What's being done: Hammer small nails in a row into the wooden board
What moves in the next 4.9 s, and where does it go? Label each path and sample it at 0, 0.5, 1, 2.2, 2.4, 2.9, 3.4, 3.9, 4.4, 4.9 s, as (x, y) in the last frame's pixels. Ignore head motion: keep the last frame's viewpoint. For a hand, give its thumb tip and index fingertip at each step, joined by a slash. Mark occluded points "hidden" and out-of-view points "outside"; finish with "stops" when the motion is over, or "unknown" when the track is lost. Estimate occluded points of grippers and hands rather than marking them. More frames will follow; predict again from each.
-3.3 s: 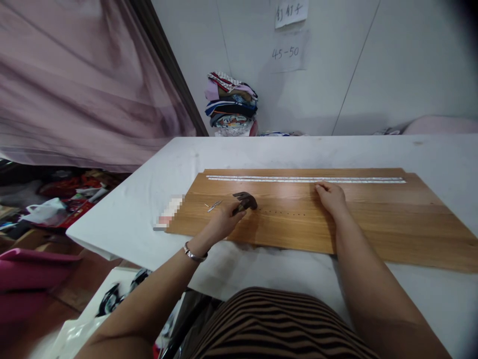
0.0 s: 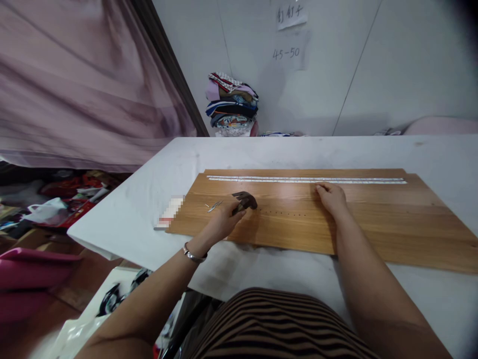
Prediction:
claw hammer with yellow and black handle: (244, 201) (245, 202) (245, 202) (246, 202) (245, 202) (246, 203) (246, 203) (245, 202) (231, 191) (265, 195)
left hand: (244, 212)/(245, 213) (244, 212)/(246, 211) (245, 212)/(246, 210) (245, 212)/(247, 209) (245, 212)/(246, 209) (245, 212)/(247, 210) (246, 213)/(247, 210) (245, 212)/(247, 208) (232, 178)/(238, 187) (269, 188)/(262, 178)
right hand: (317, 187)/(312, 186) (317, 187)/(312, 186) (317, 187)/(312, 185) (317, 187)/(312, 186) (317, 187)/(312, 185) (317, 187)/(312, 186) (317, 187)/(312, 186) (314, 187)/(308, 187) (259, 219)/(253, 214) (263, 216)/(264, 187)

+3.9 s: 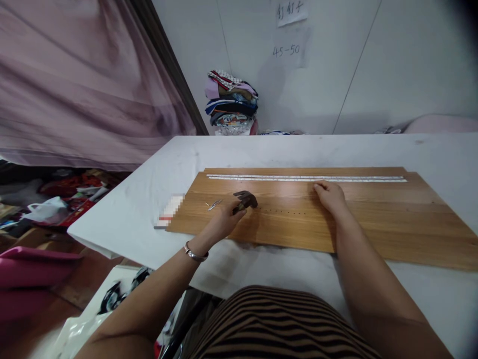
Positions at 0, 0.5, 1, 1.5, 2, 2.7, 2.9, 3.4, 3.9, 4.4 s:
claw hammer with yellow and black handle: (245, 200) (231, 190) (264, 193) (266, 210) stops
left hand: (245, 210)/(246, 207) (232, 176)/(237, 186) (268, 187)/(262, 177) (240, 205)/(244, 206) (243, 207)/(245, 205) (243, 207)/(245, 206) (243, 207)/(245, 206) (243, 207)/(246, 206) (245, 205)/(247, 205) (247, 201)/(250, 201)
right hand: (313, 186)/(308, 185) (259, 217)/(253, 212) (263, 215)/(264, 186) (266, 234)/(263, 212) (267, 240)/(267, 210) stops

